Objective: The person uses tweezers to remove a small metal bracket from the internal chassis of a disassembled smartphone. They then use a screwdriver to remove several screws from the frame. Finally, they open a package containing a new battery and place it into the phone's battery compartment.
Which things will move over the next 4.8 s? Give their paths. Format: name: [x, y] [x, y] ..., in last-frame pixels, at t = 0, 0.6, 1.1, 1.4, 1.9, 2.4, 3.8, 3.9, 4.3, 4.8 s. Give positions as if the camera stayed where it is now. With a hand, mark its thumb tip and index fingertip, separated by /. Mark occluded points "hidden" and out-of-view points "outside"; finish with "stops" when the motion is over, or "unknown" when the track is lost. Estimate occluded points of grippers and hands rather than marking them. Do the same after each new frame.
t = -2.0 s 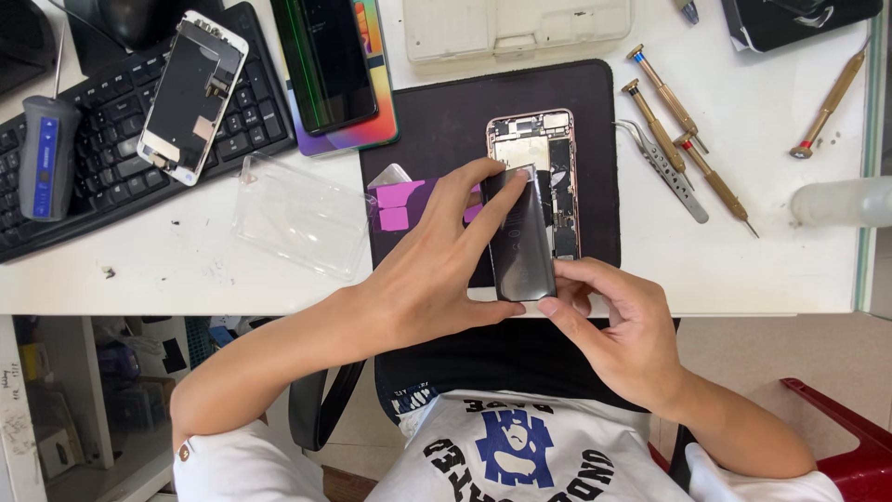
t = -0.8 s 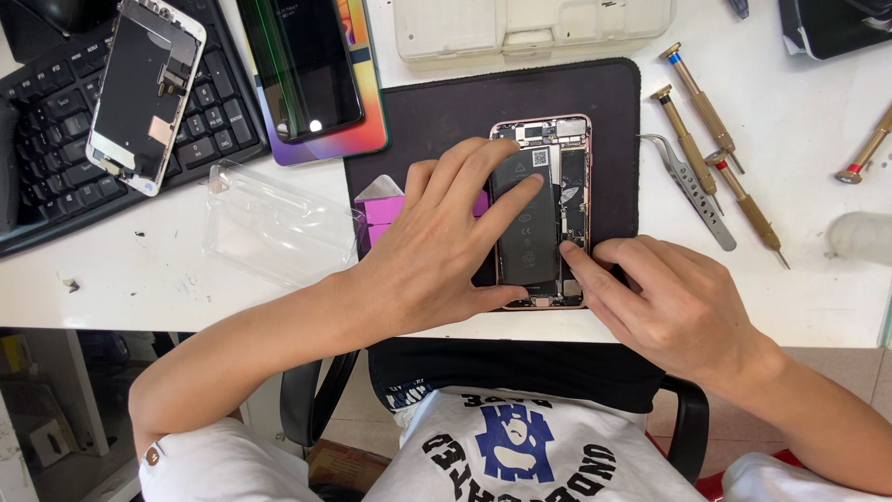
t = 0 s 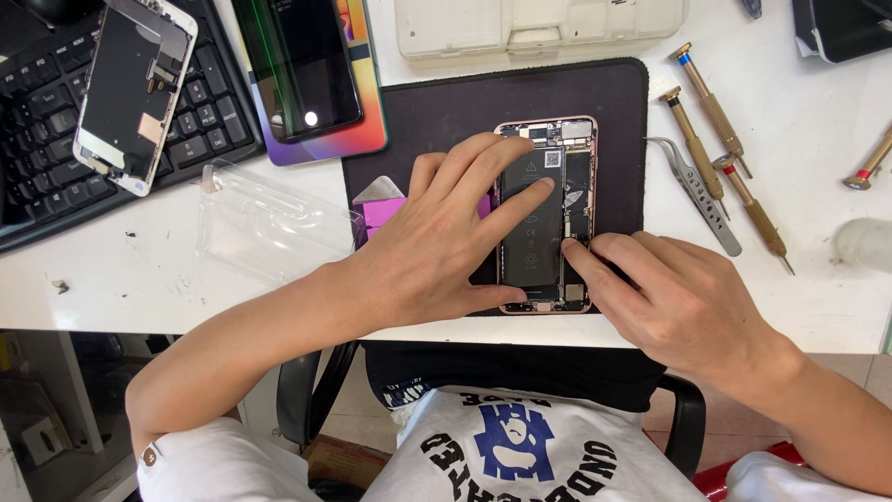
left hand: [517, 310]/[545, 191] [518, 304]/[546, 193] [512, 301]/[546, 190] [515, 296]/[547, 190] [520, 296]/[550, 195] [528, 292]/[553, 197] [524, 299]/[551, 178] [525, 304]/[556, 176] stops
right hand: [598, 281]/[576, 248] [595, 275]/[569, 246] [593, 272]/[567, 248] [590, 273]/[566, 248] [591, 271]/[568, 250] [597, 263]/[576, 249] [627, 273]/[590, 245] [637, 274]/[587, 250] [613, 297]/[595, 263] [617, 288]/[585, 254]

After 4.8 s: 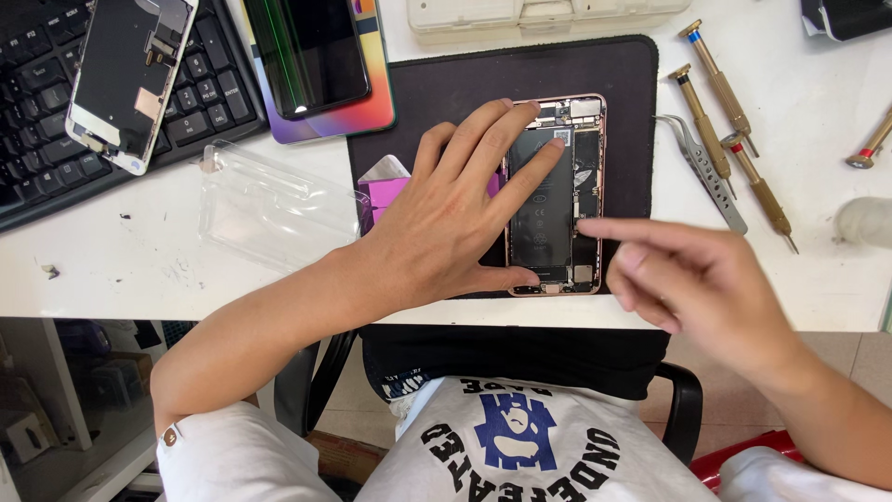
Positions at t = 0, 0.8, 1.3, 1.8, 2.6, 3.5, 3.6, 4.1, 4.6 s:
black phone battery: [541, 198] [539, 198] [542, 201] [541, 202] [539, 201] [546, 213] [556, 221] [629, 318] [634, 382]
left hand: [526, 286]/[555, 148] [526, 286]/[557, 151] [529, 286]/[557, 151] [528, 285]/[556, 149] [528, 286]/[560, 152] [532, 263]/[581, 154] [541, 248]/[581, 148] [603, 312]/[619, 272] [610, 382]/[614, 304]
right hand: [619, 262]/[586, 230] [639, 258]/[588, 226] [640, 272]/[590, 227] [638, 269]/[586, 226] [645, 254]/[588, 225] [660, 253]/[610, 225] [660, 253]/[613, 223] [654, 325]/[730, 289] [680, 366]/[706, 364]

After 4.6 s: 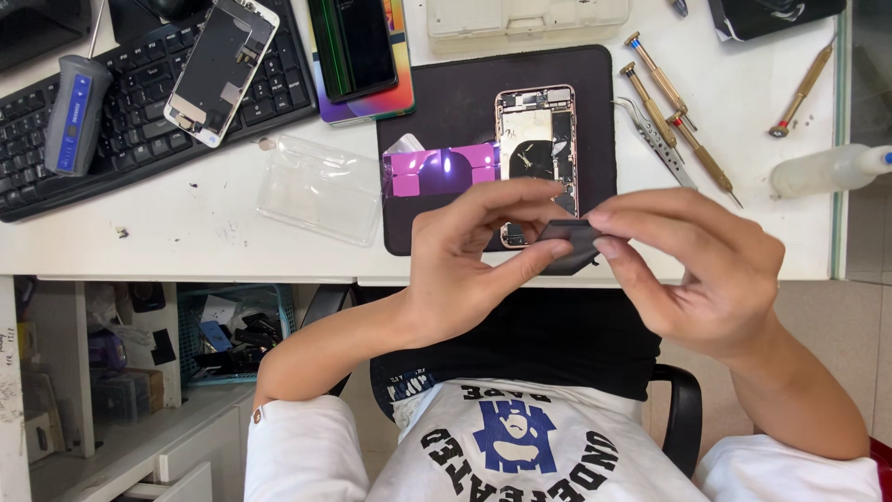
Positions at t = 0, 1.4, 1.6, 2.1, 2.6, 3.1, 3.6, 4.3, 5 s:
black phone battery: [571, 244] [560, 291] [564, 307] [563, 338] [556, 333] [561, 317] [564, 321] [556, 289] [550, 295]
clear protective film: hidden hidden hidden hidden hidden hidden [566, 314] [562, 279] [549, 274]
left hand: [557, 250]/[551, 182] [545, 255]/[572, 262] [546, 271]/[576, 276] [555, 315]/[574, 310] [553, 297]/[571, 306] [557, 280]/[580, 285] [561, 293]/[580, 295] [551, 282]/[559, 265] [546, 270]/[554, 251]
right hand: [604, 236]/[611, 213] [587, 255]/[596, 216] [590, 274]/[598, 235] [588, 339]/[600, 302] [580, 307]/[591, 280] [591, 287]/[603, 258] [593, 294]/[604, 266] [603, 283]/[595, 250] [579, 280]/[558, 251]

